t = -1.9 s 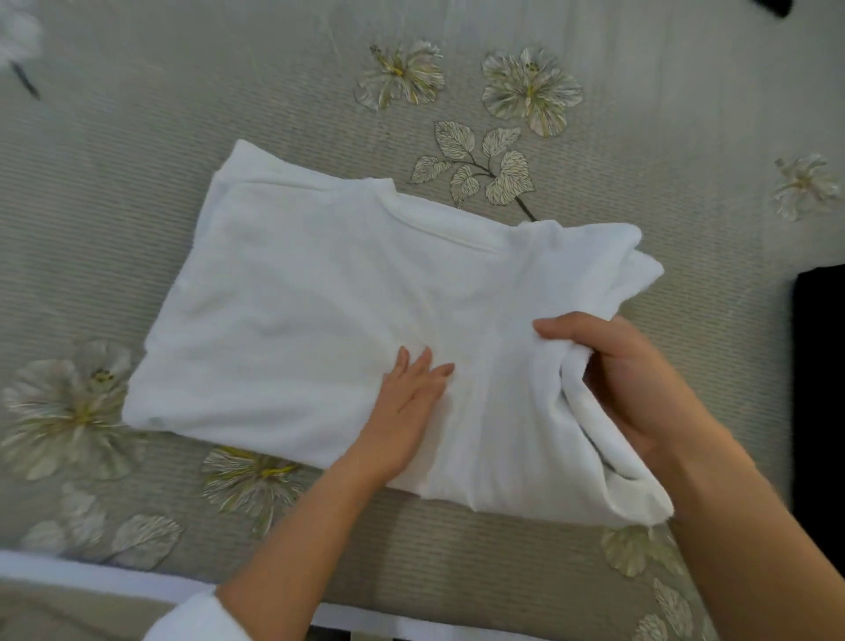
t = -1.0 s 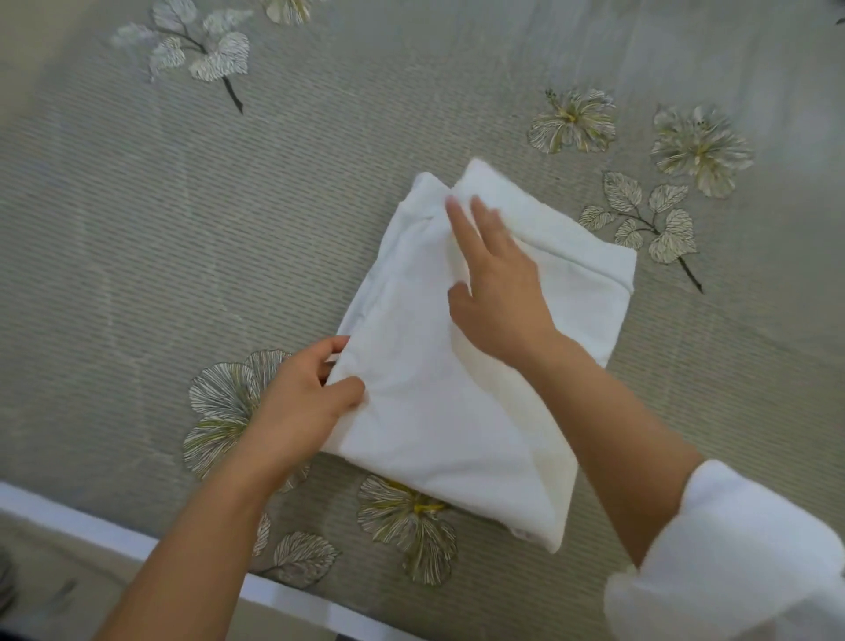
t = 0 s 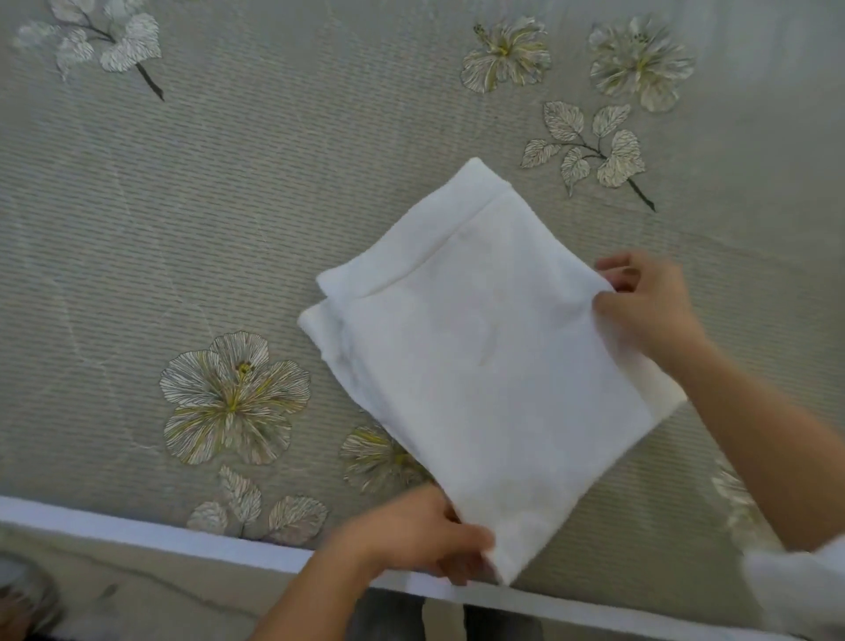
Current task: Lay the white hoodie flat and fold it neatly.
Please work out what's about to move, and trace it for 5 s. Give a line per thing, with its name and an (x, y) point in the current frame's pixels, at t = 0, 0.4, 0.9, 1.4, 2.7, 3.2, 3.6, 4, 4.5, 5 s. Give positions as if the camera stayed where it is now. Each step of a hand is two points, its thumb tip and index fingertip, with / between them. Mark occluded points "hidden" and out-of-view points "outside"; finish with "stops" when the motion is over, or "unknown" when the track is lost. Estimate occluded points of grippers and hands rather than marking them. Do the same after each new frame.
white hoodie: (488, 363) (517, 363) (516, 370) (516, 370) outside outside outside outside stops
left hand: (494, 548)/(486, 554) (405, 333)/(359, 298) (439, 336)/(422, 269) (473, 328)/(471, 274) outside outside outside outside outside outside
right hand: (599, 301)/(591, 270) (640, 396)/(674, 407) (608, 416)/(678, 383) (570, 404)/(586, 364) outside outside outside outside outside outside

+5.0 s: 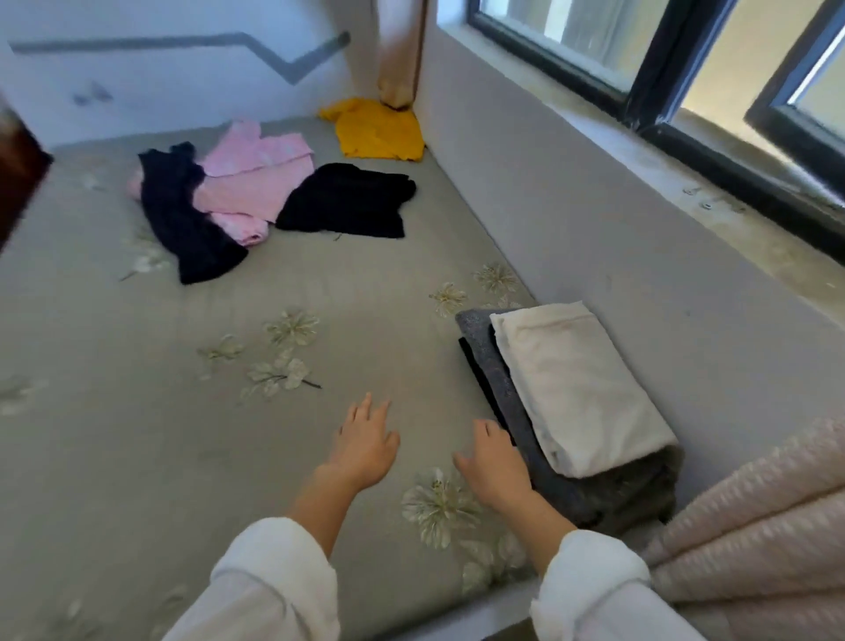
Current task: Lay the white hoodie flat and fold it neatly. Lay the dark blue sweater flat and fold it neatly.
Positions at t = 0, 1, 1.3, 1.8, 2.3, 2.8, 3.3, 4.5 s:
left hand: (393, 425)/(385, 391) outside outside outside outside outside outside (130, 210)/(148, 210)
right hand: (456, 447)/(472, 424) outside outside outside outside outside outside (151, 242)/(164, 241)

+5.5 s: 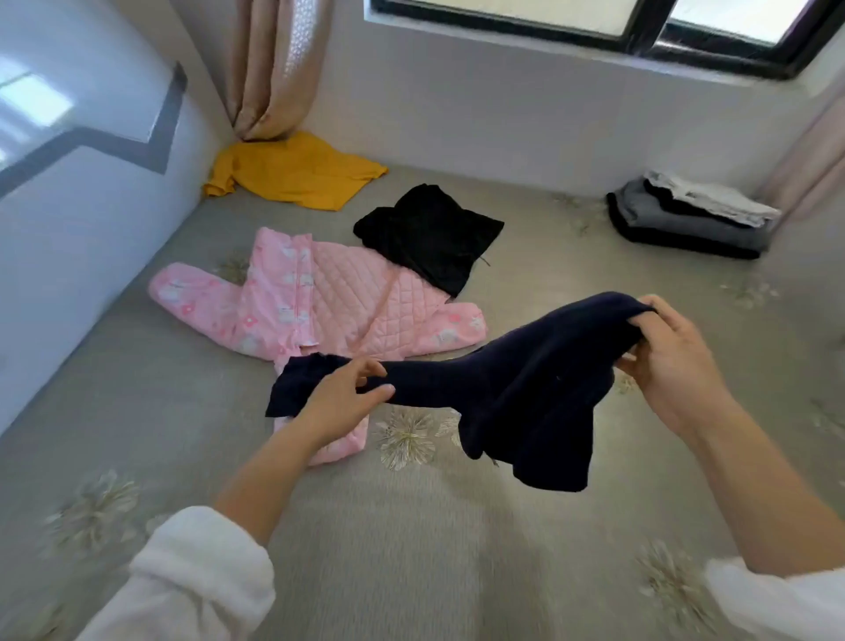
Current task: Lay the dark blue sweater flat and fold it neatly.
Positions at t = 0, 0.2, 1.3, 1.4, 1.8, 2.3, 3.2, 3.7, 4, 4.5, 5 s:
dark blue sweater: (508, 383) (572, 377) (696, 406) (707, 439) (667, 489) (686, 441) (671, 480) (661, 431) (673, 446) (631, 362) (704, 328)
left hand: (393, 385)/(390, 376) (524, 458)/(499, 397) (800, 324)/outside (830, 321)/outside (815, 344)/(797, 362) (691, 288)/(679, 291) (710, 358)/(747, 359) (692, 270)/(646, 334) (566, 393)/(572, 363) (550, 223)/(557, 219) (584, 290)/(602, 275)
right hand: (625, 313)/(621, 321) (692, 271)/(689, 278) outside outside (767, 499)/(749, 462) outside (837, 460)/(838, 435) outside outside outside outside

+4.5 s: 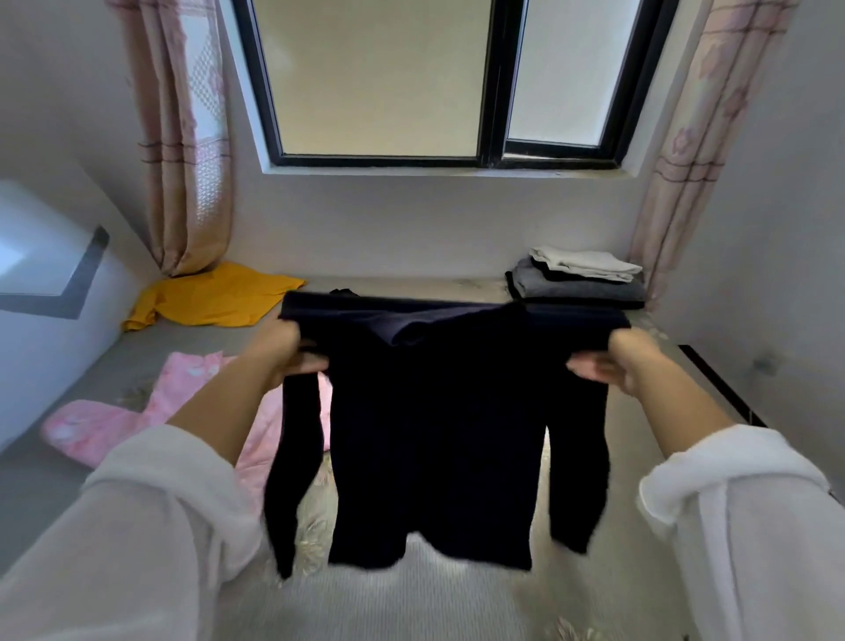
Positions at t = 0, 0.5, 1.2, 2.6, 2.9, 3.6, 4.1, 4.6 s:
dark blue sweater: (438, 430) (475, 388) (459, 577) (444, 580) (457, 570) (464, 571) (505, 571) (526, 574)
left hand: (301, 326)/(319, 320) (321, 376)/(333, 362) outside outside/(529, 623) outside/(534, 627) outside/(535, 629) outside outside
right hand: (610, 346)/(590, 342) (668, 387)/(648, 347) outside (656, 620)/(667, 637) (612, 576)/(611, 571) (611, 533)/(608, 531) (821, 623)/(816, 617) (701, 525)/(696, 525)

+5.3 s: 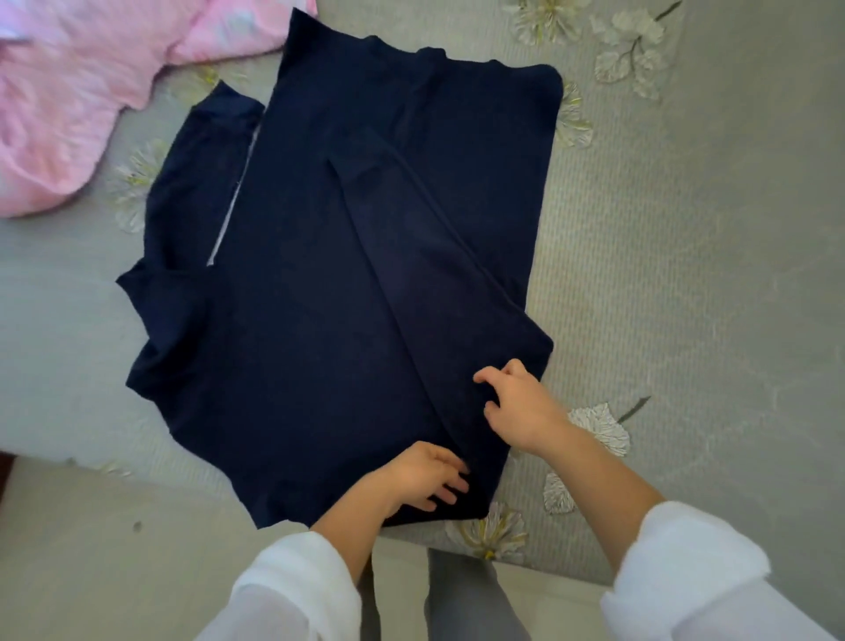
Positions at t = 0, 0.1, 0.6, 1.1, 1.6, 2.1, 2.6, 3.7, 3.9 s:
dark blue sweater: (370, 291) (373, 292) (373, 292) (296, 257) (321, 260) (214, 244) (171, 244) (386, 278) (400, 288)
left hand: (456, 476)/(472, 473) (419, 435)/(434, 431) (97, 296)/(93, 287) (57, 221)/(45, 227) (104, 249)/(120, 262) outside outside (259, 333)/(277, 301) (290, 359)/(311, 332)
right hand: (485, 399)/(473, 375) (470, 382)/(466, 366) (242, 318)/(249, 274) (239, 324)/(254, 282) (237, 321)/(250, 279) (227, 318)/(244, 276) (195, 328)/(211, 292) (414, 147)/(437, 136) (453, 215)/(470, 204)

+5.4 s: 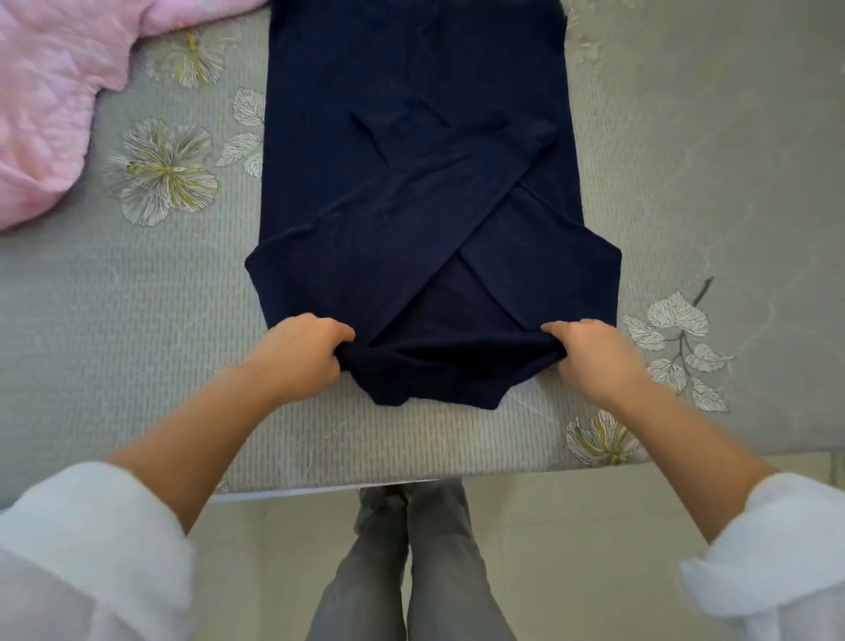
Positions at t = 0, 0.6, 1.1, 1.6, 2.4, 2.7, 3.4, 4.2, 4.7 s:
dark blue sweater: (429, 218) (422, 258) (419, 200) (426, 186) (426, 186) (416, 196) (299, 189) (313, 257) (332, 313)
left hand: (326, 348)/(341, 361) (272, 328)/(316, 350) (319, 173)/(304, 133) (362, 109)/(331, 76) (597, 305)/(561, 244) (578, 321)/(560, 247) (303, 277)/(303, 271) (215, 311)/(216, 301) (270, 318)/(239, 279)
right hand: (574, 343)/(545, 312) (600, 318)/(578, 339) (508, 164)/(511, 132) (457, 122)/(474, 80) (551, 143)/(571, 140) (520, 158)/(544, 144) (308, 49)/(326, 42) (401, 267)/(411, 280) (344, 285)/(336, 243)

